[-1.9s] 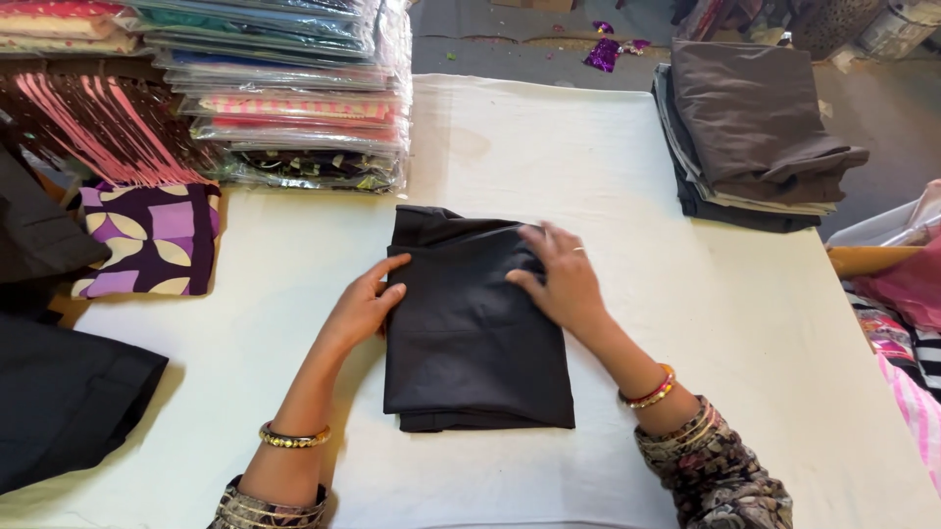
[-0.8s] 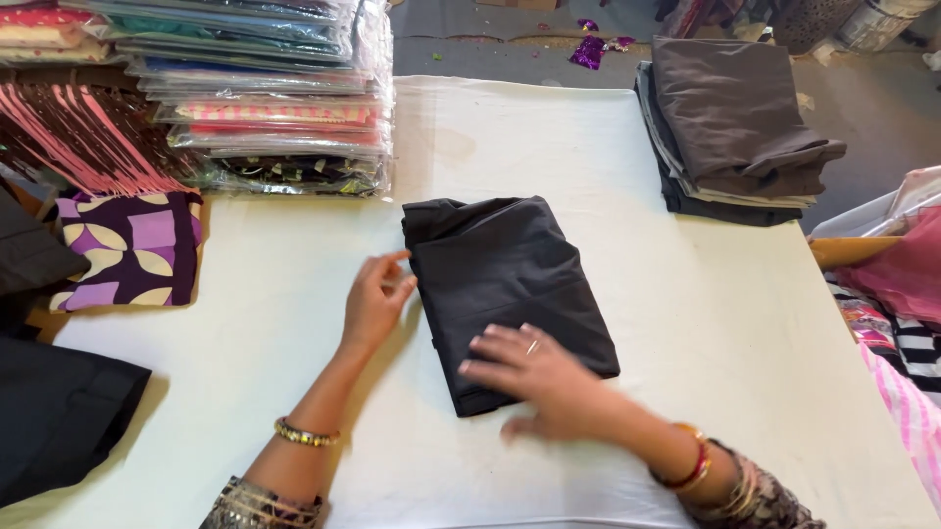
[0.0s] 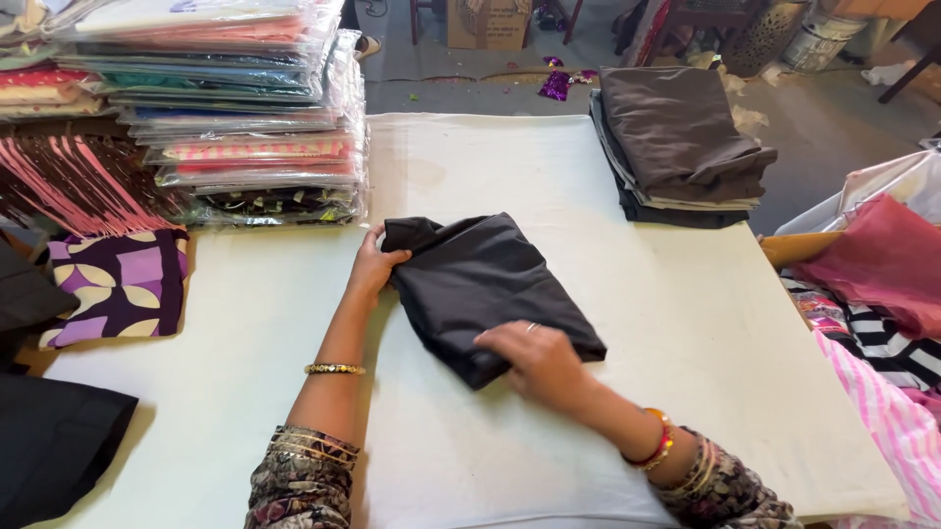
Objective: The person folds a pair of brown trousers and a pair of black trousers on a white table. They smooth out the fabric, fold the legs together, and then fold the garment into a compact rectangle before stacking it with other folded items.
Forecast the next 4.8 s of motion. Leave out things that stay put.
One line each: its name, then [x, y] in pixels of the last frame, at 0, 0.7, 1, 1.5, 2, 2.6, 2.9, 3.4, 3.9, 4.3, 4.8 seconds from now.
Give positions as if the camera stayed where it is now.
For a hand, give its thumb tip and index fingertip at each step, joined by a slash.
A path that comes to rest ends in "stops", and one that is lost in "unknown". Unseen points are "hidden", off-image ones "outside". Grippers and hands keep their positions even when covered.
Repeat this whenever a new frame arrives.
folded black trousers: [490, 297] [526, 287] [520, 280] [522, 285] stops
left hand: [412, 254]/[383, 226] [440, 357]/[403, 315] [425, 305]/[425, 285] [439, 302]/[421, 293] [455, 299]/[440, 280] [476, 318]/[440, 263] [441, 320]/[435, 259] [424, 321]/[446, 263] [424, 316]/[438, 275] [439, 306]/[442, 272] [428, 302]/[424, 259]
right hand: [510, 357]/[484, 340] [631, 334]/[602, 327] [591, 348]/[565, 321] [523, 344]/[516, 315] [534, 334]/[532, 322] [491, 322]/[490, 313] [496, 319]/[494, 303] [483, 335]/[475, 310] [485, 332]/[483, 324] [458, 375]/[437, 335] [456, 355]/[429, 329]

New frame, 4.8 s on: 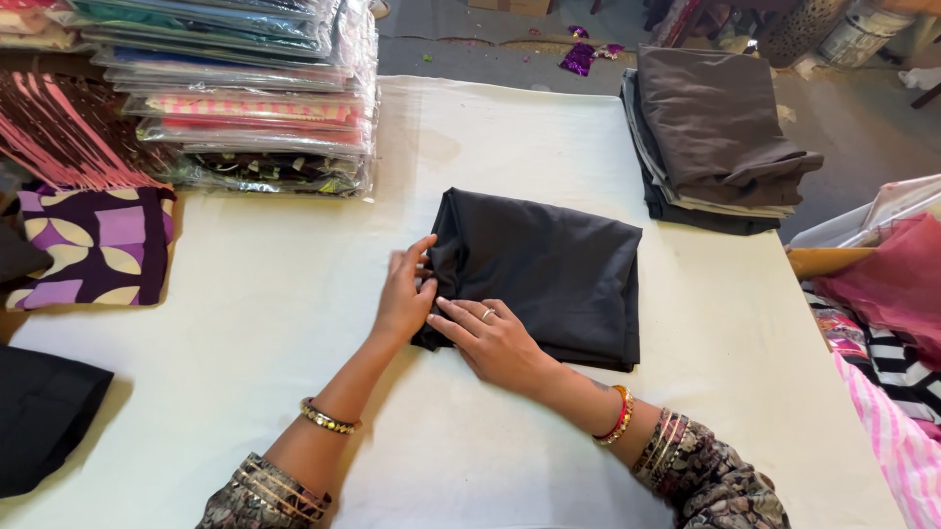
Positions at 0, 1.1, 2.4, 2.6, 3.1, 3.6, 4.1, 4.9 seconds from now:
left hand: [432, 283]/[431, 237] [433, 292]/[452, 259] [446, 304]/[461, 285] [441, 309]/[449, 316] [470, 334]/[477, 283] [463, 312]/[472, 309] [457, 319]/[464, 325] [544, 271]/[530, 222]
right hand: [458, 342]/[432, 313] [458, 352]/[435, 323] [475, 343]/[466, 307] [488, 341]/[470, 302] [504, 321]/[492, 299] [501, 332]/[488, 310] [636, 337]/[618, 324] [539, 291]/[546, 238]

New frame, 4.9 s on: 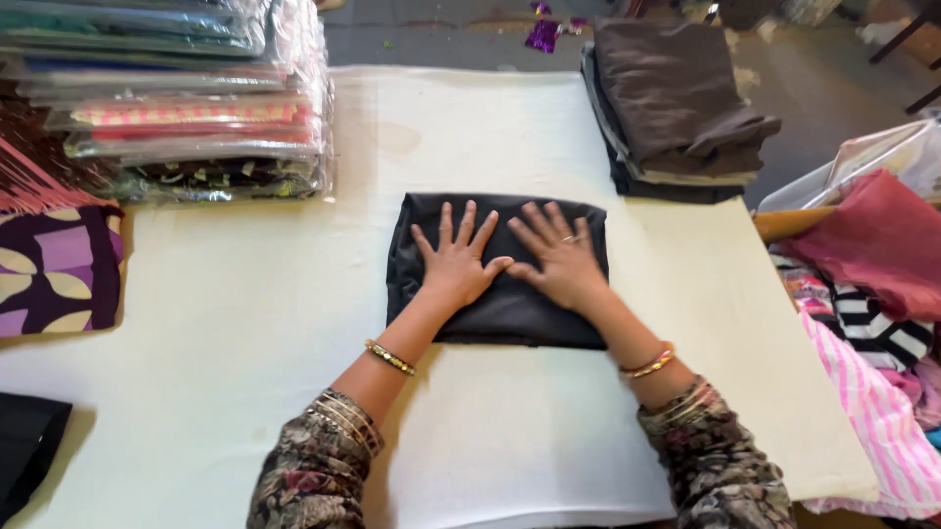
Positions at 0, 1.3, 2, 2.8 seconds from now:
folded black trousers: [498, 270] [498, 271] [518, 263] [657, 95]
left hand: [512, 257]/[494, 210] [415, 286]/[381, 242] [414, 268]/[457, 219] unknown
right hand: [510, 277]/[512, 224] [574, 292]/[580, 234] [574, 310]/[579, 238] [622, 147]/[682, 117]

